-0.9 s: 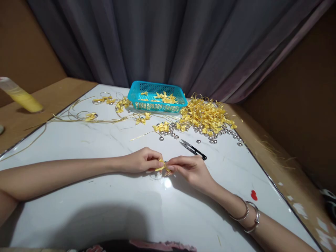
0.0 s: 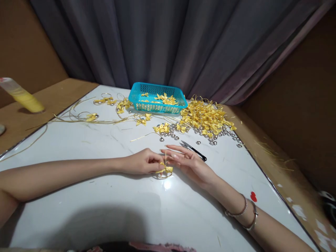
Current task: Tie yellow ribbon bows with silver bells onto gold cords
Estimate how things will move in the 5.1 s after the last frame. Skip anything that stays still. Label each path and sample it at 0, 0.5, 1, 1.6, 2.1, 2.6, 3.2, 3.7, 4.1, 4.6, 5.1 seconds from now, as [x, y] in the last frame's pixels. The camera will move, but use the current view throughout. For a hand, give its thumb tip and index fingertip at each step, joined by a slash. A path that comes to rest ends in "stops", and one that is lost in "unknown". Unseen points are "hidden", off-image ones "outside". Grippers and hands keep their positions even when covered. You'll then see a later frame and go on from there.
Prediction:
yellow ribbon bow with silver bell and gold cord: [166, 169] [167, 167] [166, 154] [176, 165] [158, 172] [196, 138] [254, 140] [270, 141] [273, 140] [269, 141] [246, 156]
black thread snips: [194, 150] [194, 150] [194, 150] [192, 150] [191, 150] [235, 172] [268, 161] [278, 156] [283, 157] [278, 155] [263, 158]
left hand: [163, 168]/[155, 173] [166, 165]/[157, 172] [164, 153]/[153, 164] [181, 164]/[185, 163] [181, 164]/[178, 173] [204, 152]/[200, 155] [258, 155]/[252, 158] [271, 154]/[265, 158] [272, 151]/[266, 154] [278, 158]/[268, 157] [258, 161]/[247, 166]
right hand: [174, 156]/[167, 147] [176, 156]/[173, 153] [169, 161]/[172, 155] [172, 149]/[174, 145] [192, 155]/[192, 153] [232, 171]/[225, 168] [264, 165]/[267, 173] [282, 163]/[275, 167] [287, 164]/[284, 172] [286, 164]/[277, 168] [264, 162]/[264, 168]

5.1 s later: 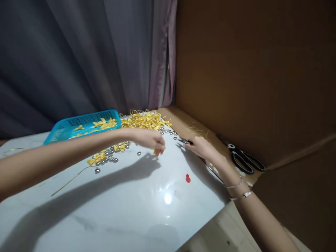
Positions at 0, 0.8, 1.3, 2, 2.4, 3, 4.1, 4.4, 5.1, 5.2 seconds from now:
yellow ribbon bow with silver bell and gold cord: [156, 151] [103, 192] [50, 232] [62, 223] [63, 225] [62, 226] [64, 229] [64, 229] [70, 226] [68, 229]
black thread snips: [186, 141] [155, 158] stops
left hand: [163, 151]/[161, 159] [63, 222]/[73, 232] [57, 234]/[73, 220] [48, 227]/[63, 225] [55, 236]/[67, 231] [59, 231]/[69, 225] [49, 232]/[59, 232] [53, 229]/[63, 230] [53, 239]/[65, 233] [51, 241]/[65, 232]
right hand: [185, 144]/[189, 149] [61, 221]/[64, 208] [47, 218]/[53, 205] [67, 200]/[76, 189] [57, 214]/[63, 201] [64, 213]/[47, 211] [72, 214]/[63, 207] [74, 216]/[62, 212] [82, 206]/[71, 211] [81, 211]/[70, 218]

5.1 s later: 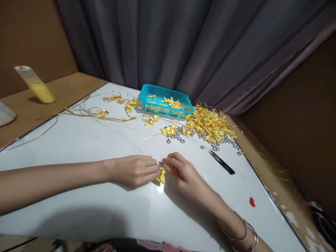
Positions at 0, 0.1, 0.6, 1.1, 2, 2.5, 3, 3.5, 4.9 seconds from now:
yellow ribbon bow with silver bell and gold cord: [162, 176] [161, 177] [160, 178] [160, 181] [155, 192] [152, 199] [154, 201] [157, 183] [157, 178]
left hand: [156, 178]/[155, 177] [156, 179]/[156, 177] [154, 177]/[159, 176] [155, 179]/[158, 177] [154, 186]/[148, 188] [143, 190]/[140, 198] [155, 199]/[146, 201] [159, 177]/[154, 180] [163, 170]/[155, 174]
right hand: [171, 167]/[161, 165] [169, 170]/[159, 169] [169, 170]/[162, 173] [166, 171]/[160, 176] [160, 189]/[157, 191] [162, 193]/[156, 198] [159, 196]/[150, 195] [167, 182]/[165, 189] [162, 178]/[164, 182]

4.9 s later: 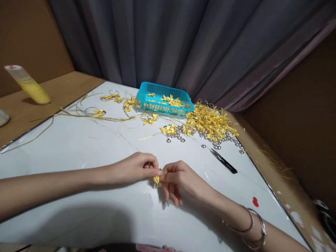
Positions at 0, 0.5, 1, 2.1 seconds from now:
left hand: [162, 172]/[155, 176] [157, 180]/[154, 184] [156, 178]/[156, 182] [156, 172]/[154, 180]
right hand: [162, 180]/[164, 185] [160, 198]/[171, 183] [158, 183]/[161, 185] [161, 180]/[162, 189]

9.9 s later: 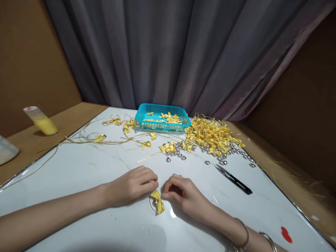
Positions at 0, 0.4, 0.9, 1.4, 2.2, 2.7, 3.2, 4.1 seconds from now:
yellow ribbon bow with silver bell and gold cord: [157, 202] [168, 209] [164, 212] [162, 210] [162, 212] [161, 204] [159, 196] [161, 195]
left hand: [152, 187]/[157, 188] [156, 208]/[160, 211] [155, 208]/[163, 204] [154, 209]/[157, 204] [155, 212]/[154, 209] [157, 222]/[154, 215] [147, 201]/[154, 201] [151, 205]/[153, 206]
right hand: [163, 195]/[166, 198] [160, 193]/[162, 185] [158, 192]/[162, 182] [158, 191]/[162, 186] [161, 197]/[159, 188] [157, 201]/[160, 189] [164, 196]/[163, 183] [164, 193]/[164, 181]

